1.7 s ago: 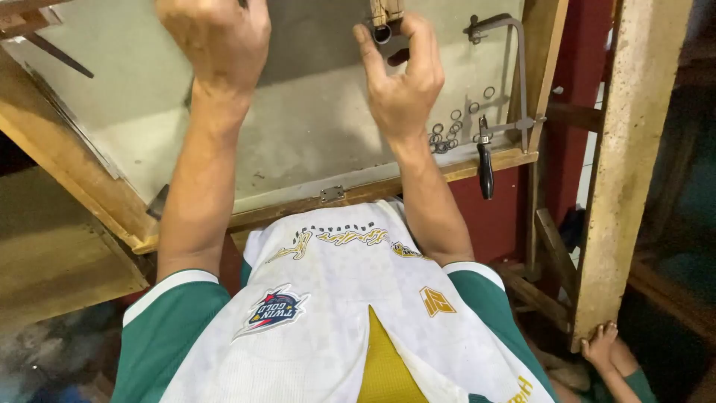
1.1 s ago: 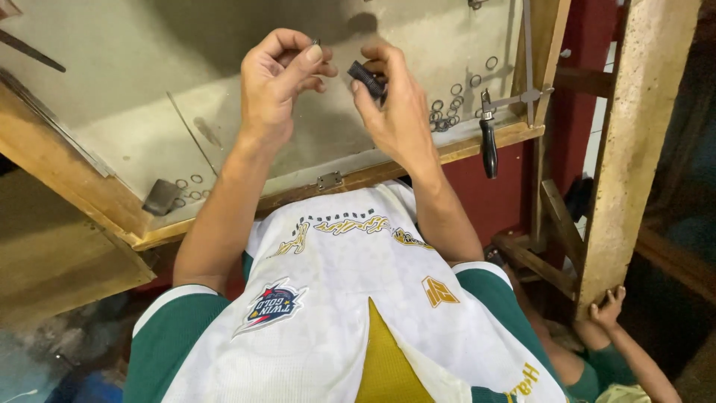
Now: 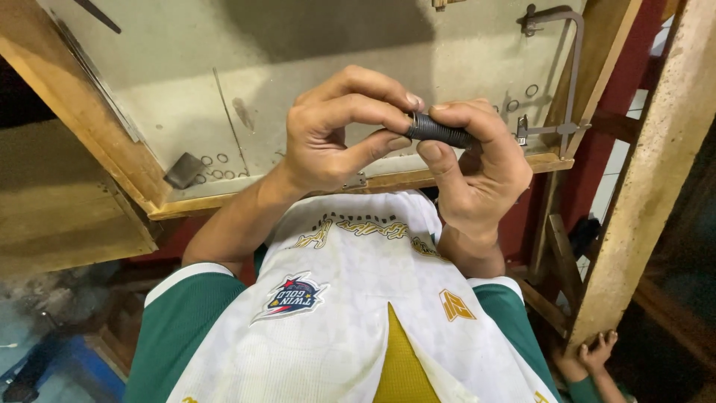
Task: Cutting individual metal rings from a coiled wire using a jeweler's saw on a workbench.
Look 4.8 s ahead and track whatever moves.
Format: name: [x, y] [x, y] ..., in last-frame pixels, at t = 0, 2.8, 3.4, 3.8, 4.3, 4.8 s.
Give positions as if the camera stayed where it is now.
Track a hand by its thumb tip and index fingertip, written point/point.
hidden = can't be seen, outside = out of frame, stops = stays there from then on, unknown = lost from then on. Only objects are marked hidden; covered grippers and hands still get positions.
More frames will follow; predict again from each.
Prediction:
dark coiled wire: [441, 131] [424, 144] [433, 95] stops
long thin metal file: hidden hidden [569, 254] [513, 237] stops
left hand: [409, 135]/[408, 125] [387, 141]/[388, 145] [400, 103]/[400, 94] [395, 109]/[399, 99] [401, 109]/[405, 100] [401, 110]/[405, 104]
right hand: [428, 145]/[442, 114] outside [458, 147]/[468, 157] [433, 130]/[448, 133] [433, 125]/[449, 132] [431, 125]/[446, 134]

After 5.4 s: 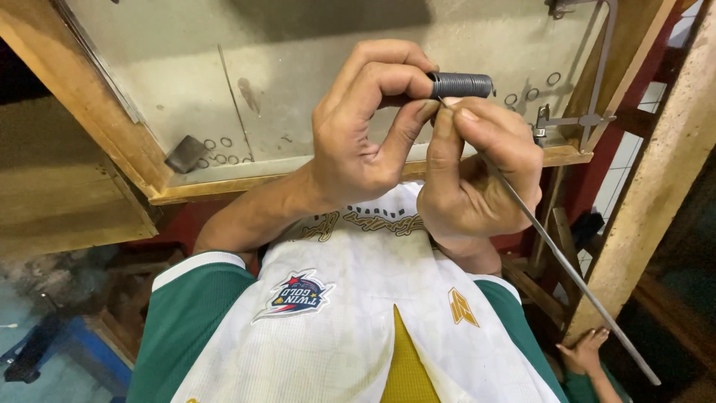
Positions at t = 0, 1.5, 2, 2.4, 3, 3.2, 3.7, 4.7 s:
dark coiled wire: [461, 85] [457, 87] [455, 89] [457, 90] [450, 86] [444, 78] [459, 93] [418, 145]
long thin metal file: [548, 242] [548, 234] [544, 223] [543, 227] [529, 241] [499, 240] [573, 241] [453, 223]
left hand: [426, 98]/[428, 89] [423, 100]/[425, 92] [420, 104]/[421, 94] [422, 108]/[423, 95] [419, 109]/[420, 95] [415, 104]/[419, 91] [428, 98]/[427, 90] [399, 134]/[410, 131]
right hand: [450, 116]/[468, 123] [451, 116]/[467, 126] [453, 119]/[474, 136] [453, 122]/[473, 136] [443, 123]/[465, 133] [436, 120]/[457, 133] [565, 160]/[584, 144] [412, 154]/[448, 154]

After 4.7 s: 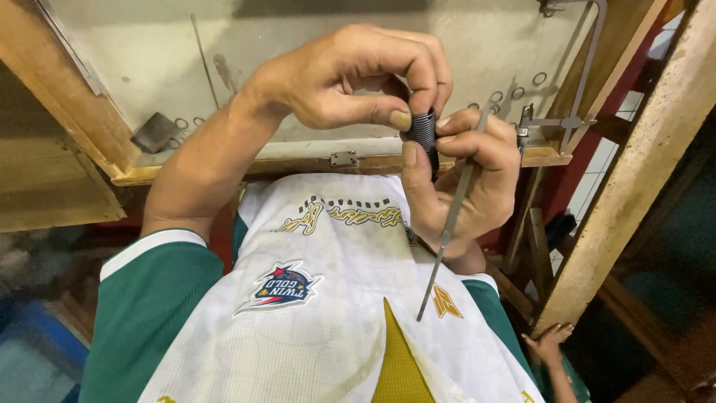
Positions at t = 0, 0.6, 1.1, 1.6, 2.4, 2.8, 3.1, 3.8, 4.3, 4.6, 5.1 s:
dark coiled wire: [422, 134] [426, 117] [430, 96] [461, 81] [417, 50] [431, 37] [434, 27] outside outside outside outside
jeweler's saw with black handle: [555, 110] [555, 110] [555, 110] [555, 110] [555, 110] [555, 110] [556, 113] [564, 34] [576, 13] [579, 8] outside
long thin metal file: [452, 217] [458, 203] [465, 184] [496, 165] hidden hidden hidden hidden hidden hidden hidden
left hand: [406, 122]/[414, 119] [415, 107]/[419, 103] [428, 90]/[428, 87] outside [410, 67]/[433, 43] [426, 57]/[451, 28] [430, 45]/[450, 17] [433, 8]/outside outside [439, 7]/outside [433, 2]/[420, 1]
right hand: [414, 144]/[451, 146] [423, 127]/[456, 125] [430, 112]/[459, 108] [465, 94]/[491, 87] unknown

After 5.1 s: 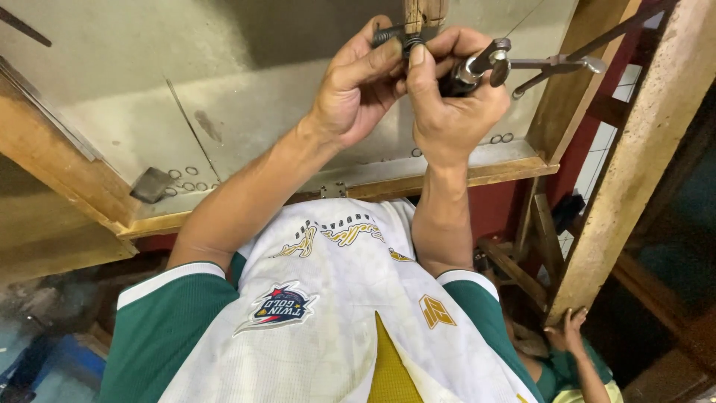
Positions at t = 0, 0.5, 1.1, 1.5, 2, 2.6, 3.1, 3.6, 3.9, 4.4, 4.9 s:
dark coiled wire: [398, 38] [396, 34] [396, 24] [395, 24] [400, 27] [401, 29] [401, 26] [402, 26] [402, 26] [404, 29] [410, 29]
jeweler's saw with black handle: [531, 64] [533, 60] [532, 59] [529, 54] [504, 142] [446, 120] [439, 119] [451, 110] [455, 101] [468, 106] [474, 110]
left hand: [397, 48]/[385, 46] [397, 43]/[384, 46] [405, 43]/[387, 26] [404, 44]/[392, 20] [404, 46]/[412, 9] [408, 45]/[424, 12] [406, 45]/[414, 1] [403, 45]/[419, 18] [405, 46]/[419, 11] [405, 44]/outside [401, 87]/[401, 53]
right hand: [420, 44]/[432, 45] [420, 41]/[431, 46] [422, 40]/[428, 47] [421, 39]/[433, 44] [461, 129]/[481, 80] [423, 117]/[428, 85] [423, 109]/[425, 81] [433, 99]/[437, 68] [440, 94]/[435, 65] [444, 110]/[438, 77] [413, 148]/[424, 127]

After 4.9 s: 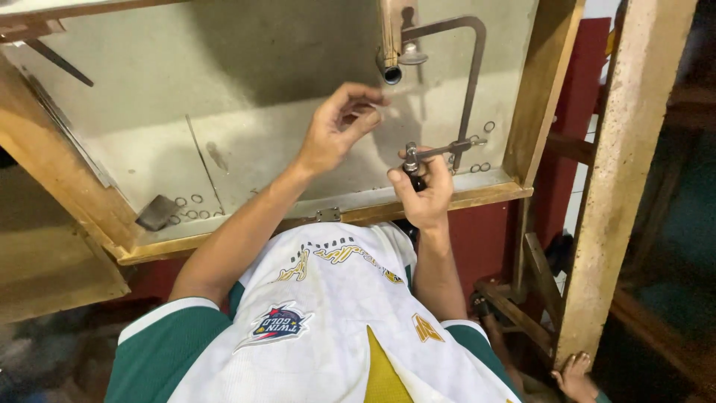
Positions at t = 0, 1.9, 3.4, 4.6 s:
jeweler's saw with black handle: [444, 134] [292, 164] [315, 188] [314, 203]
small red-handled pliers: hidden hidden [367, 195] [372, 153]
left hand: [382, 116]/[382, 91] [290, 121]/[298, 124] [316, 148]/[321, 173] [314, 160]/[317, 182]

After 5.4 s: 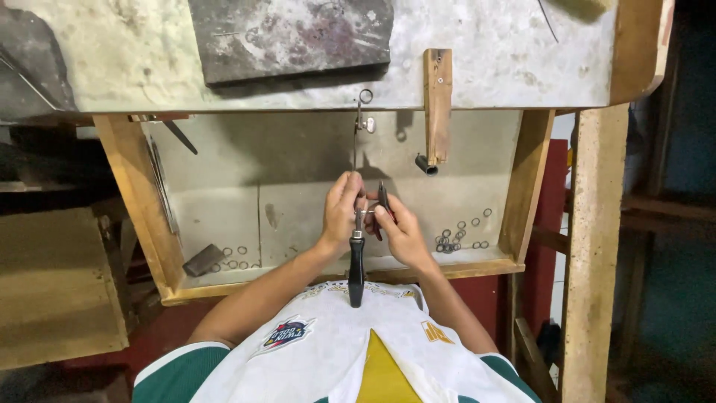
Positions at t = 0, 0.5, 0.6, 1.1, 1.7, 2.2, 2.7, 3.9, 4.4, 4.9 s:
small red-handled pliers: [383, 207] [387, 197] [386, 196] [382, 195] [387, 199] [401, 197] [396, 202] [384, 225] [371, 231] [367, 229]
left hand: [356, 171]/[365, 193] [340, 162]/[338, 149] [341, 151]/[338, 137] [340, 155]/[332, 162] [329, 144]/[332, 154] [331, 157]/[324, 150] outside [459, 3]/outside [305, 147]/[294, 151] [248, 225]/[237, 227]
right hand: [380, 207]/[368, 198] [384, 190]/[368, 201] [382, 190]/[366, 198] [370, 195]/[363, 204] [369, 206]/[365, 203] [381, 204]/[376, 198] [382, 204]/[373, 206] [362, 250]/[373, 240] [355, 254]/[350, 246] [348, 251]/[346, 239]

